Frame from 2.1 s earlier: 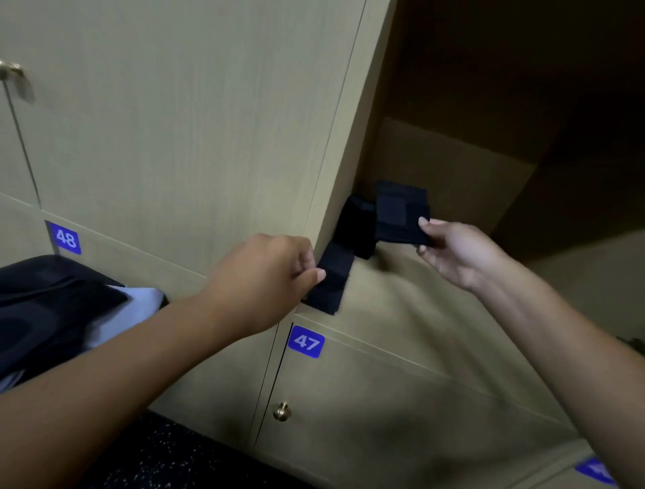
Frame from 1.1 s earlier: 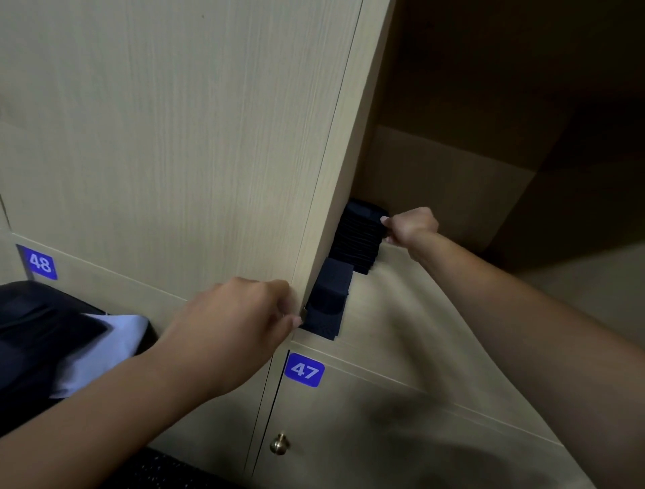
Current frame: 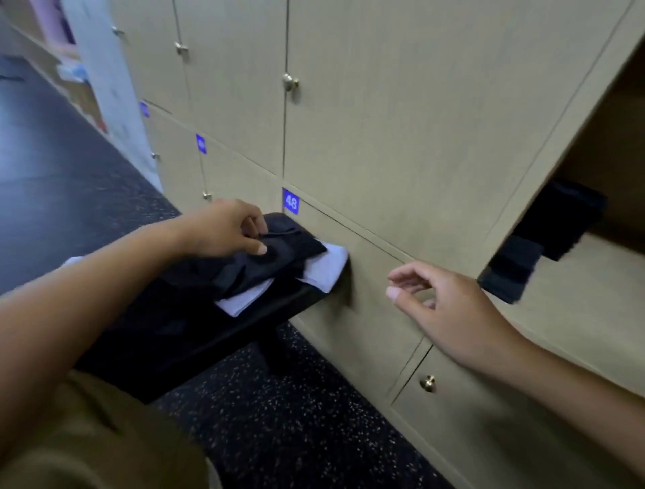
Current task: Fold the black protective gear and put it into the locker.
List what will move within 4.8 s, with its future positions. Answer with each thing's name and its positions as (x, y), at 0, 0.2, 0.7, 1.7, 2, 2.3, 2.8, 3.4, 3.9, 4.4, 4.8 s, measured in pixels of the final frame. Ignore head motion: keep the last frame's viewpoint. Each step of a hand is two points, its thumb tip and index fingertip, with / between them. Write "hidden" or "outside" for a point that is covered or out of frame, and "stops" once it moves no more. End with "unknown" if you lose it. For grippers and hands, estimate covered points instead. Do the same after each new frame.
long black mesh strap: hidden hidden hidden (230, 253) (232, 240) (228, 231) (237, 179) (215, 179) (216, 176) (206, 176) (178, 160)
black mesh strap with round tab: hidden hidden hidden (216, 313) (248, 298) (264, 277) (335, 213) (365, 219) (240, 279) (215, 300) (229, 268)
left hand: (264, 254)/(263, 238) (219, 278)/(220, 246) (198, 322)/(211, 260) (253, 253)/(249, 242) (266, 234)/(259, 228) (273, 218)/(261, 216) (246, 146)/(239, 151) (223, 133)/(216, 143) (214, 125)/(210, 143) (199, 122)/(198, 147) (140, 105)/(153, 135)
right hand: (390, 288)/(388, 282) (364, 290)/(361, 282) (359, 300)/(358, 290) (369, 285)/(365, 279) (354, 281)/(349, 269) (321, 291)/(328, 249) (332, 214)/(326, 210) (365, 206)/(361, 205) (237, 294)/(245, 290) (225, 299)/(238, 290) (254, 265)/(252, 260)

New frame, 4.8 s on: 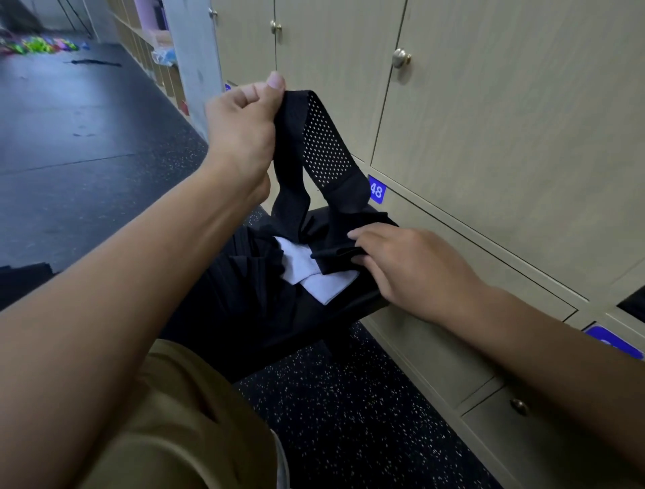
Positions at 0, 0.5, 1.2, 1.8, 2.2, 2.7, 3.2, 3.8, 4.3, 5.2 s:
long black mesh strap: (307, 141) (328, 155) (312, 160) (245, 152) (271, 179) (329, 241) (475, 300) (621, 350) (608, 332) (635, 313)
black mesh strap with round tab: (338, 256) (349, 278) (340, 254) (370, 258) (376, 253) (449, 227) outside outside outside outside
left hand: (278, 83)/(291, 114) (311, 104)/(325, 120) (302, 106)/(308, 118) (232, 107)/(235, 116) (270, 121)/(274, 136) (372, 190)/(357, 195) (553, 255)/(512, 260) outside outside outside
right hand: (365, 256)/(360, 249) (336, 254)/(336, 250) (347, 249)/(340, 235) (388, 256)/(373, 249) (359, 223)/(362, 226) (444, 196)/(438, 200) (602, 254)/(585, 257) outside outside outside

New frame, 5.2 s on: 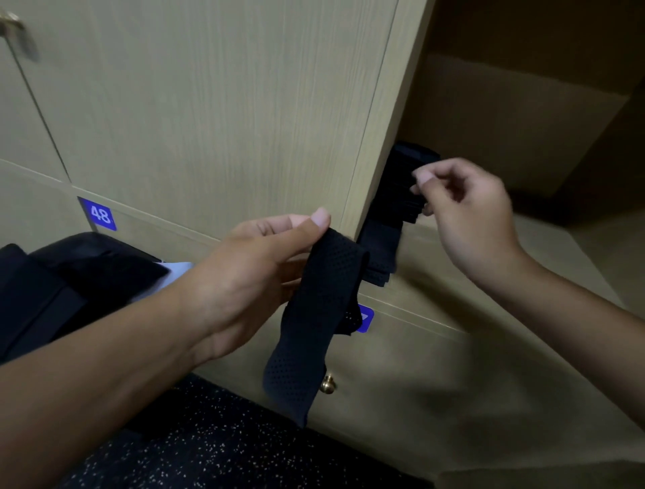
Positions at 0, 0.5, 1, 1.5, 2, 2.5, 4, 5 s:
long black mesh strap: (322, 302) (307, 289) (316, 274) (299, 245) (299, 277) (311, 272) (351, 276) (385, 217)
left hand: (329, 220)/(338, 252) (297, 203)/(329, 232) (294, 212)/(333, 235) (289, 229)/(308, 247) (308, 248)/(322, 228) (312, 252)/(320, 213) (334, 232)/(324, 244) (320, 272)/(319, 276)
right hand: (422, 174)/(413, 177) (322, 302)/(324, 246) (369, 265)/(355, 243) (386, 237)/(355, 238) (386, 263)/(370, 258) (358, 306)/(331, 282) (356, 262)/(362, 282) (388, 225)/(407, 221)

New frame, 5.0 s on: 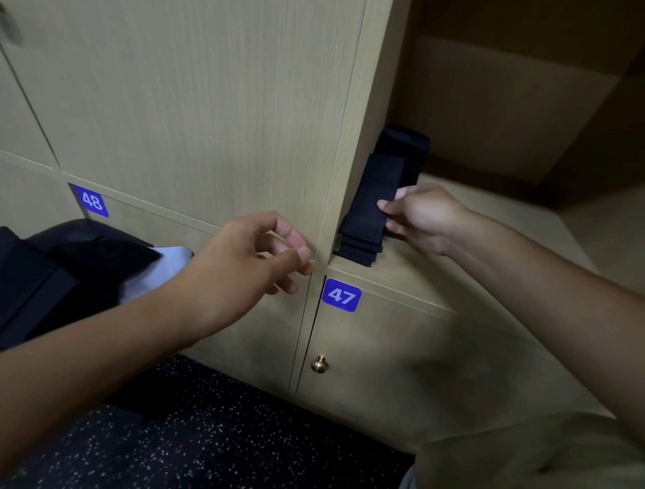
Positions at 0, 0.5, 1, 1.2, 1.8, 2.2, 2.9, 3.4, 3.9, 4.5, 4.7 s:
black wrist wrap: (25, 287) (25, 287) (25, 287) (25, 287) (31, 284) (6, 284) (40, 210) (203, 241) (291, 233) (355, 218) (394, 192)
left hand: (304, 250)/(304, 254) (304, 250)/(303, 254) (264, 236)/(261, 239) (210, 225)/(204, 224) (83, 309)/(62, 247) (37, 266)/(15, 248) (107, 179)/(105, 179) (197, 209)/(199, 185) (283, 232)/(287, 221) (346, 210)/(335, 202) (347, 200)/(330, 192)
right hand: (377, 208)/(394, 203) (373, 205)/(392, 194) (352, 190)/(353, 205) (294, 247)/(290, 246) (220, 312)/(212, 285) (210, 310)/(203, 287) (174, 227)/(172, 239) (275, 219)/(248, 208) (312, 224)/(317, 167) (376, 208)/(373, 199) (414, 187)/(410, 187)

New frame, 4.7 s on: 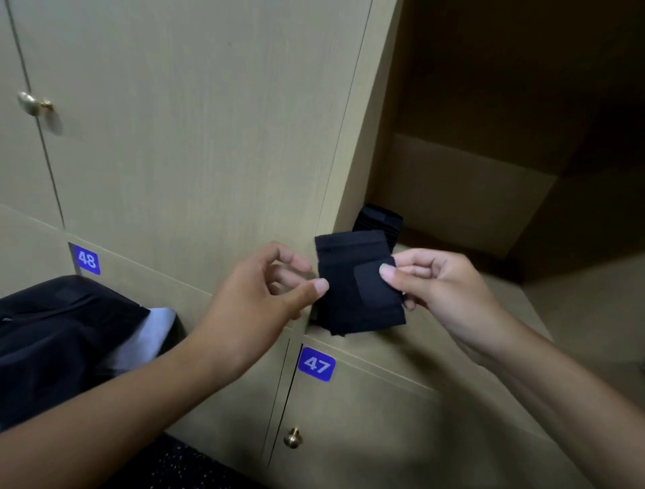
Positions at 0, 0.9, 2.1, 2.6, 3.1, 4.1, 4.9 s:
black wrist wrap: (359, 281) (392, 203) (382, 218) stops
black padded knee sleeve: (66, 338) (66, 338) (66, 338) (45, 367) (23, 368) (133, 369) (180, 389)
left hand: (322, 282)/(308, 274) (321, 306)/(314, 297) (249, 305)/(241, 299) (94, 347)/(91, 311) (58, 334)/(38, 338) (78, 242)/(182, 315) (147, 323)/(132, 367)
right hand: (381, 271)/(379, 269) (405, 212)/(404, 206) (351, 269)/(352, 286) (241, 364)/(239, 358) (232, 361)/(230, 358) (274, 290)/(263, 290) (327, 322)/(315, 323)

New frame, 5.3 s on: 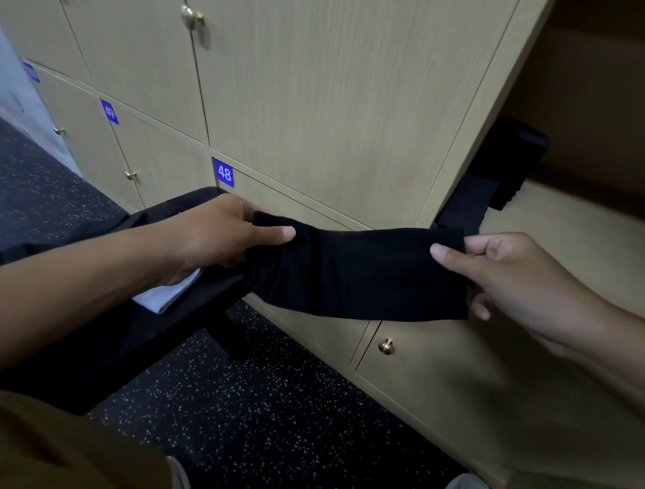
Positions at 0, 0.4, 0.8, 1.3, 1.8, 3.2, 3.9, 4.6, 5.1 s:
black padded knee sleeve: (355, 272) (382, 289) (397, 275) (421, 253) (429, 255) (501, 276) (528, 283) (525, 240) (518, 251)
left hand: (298, 230)/(282, 249) (370, 251)/(349, 260) (390, 214)/(392, 251) (382, 214)/(382, 207) (389, 227)/(369, 238) (438, 271)/(424, 241) (440, 302)/(442, 279) (410, 291)/(417, 269) (376, 273)/(378, 255)
right hand: (433, 249)/(425, 269) (399, 242)/(414, 274) (405, 219)/(386, 257) (446, 226)/(429, 218) (464, 223)/(440, 217) (528, 229)/(522, 233) (521, 252)/(529, 258) (489, 250)/(494, 233) (506, 235)/(516, 217)

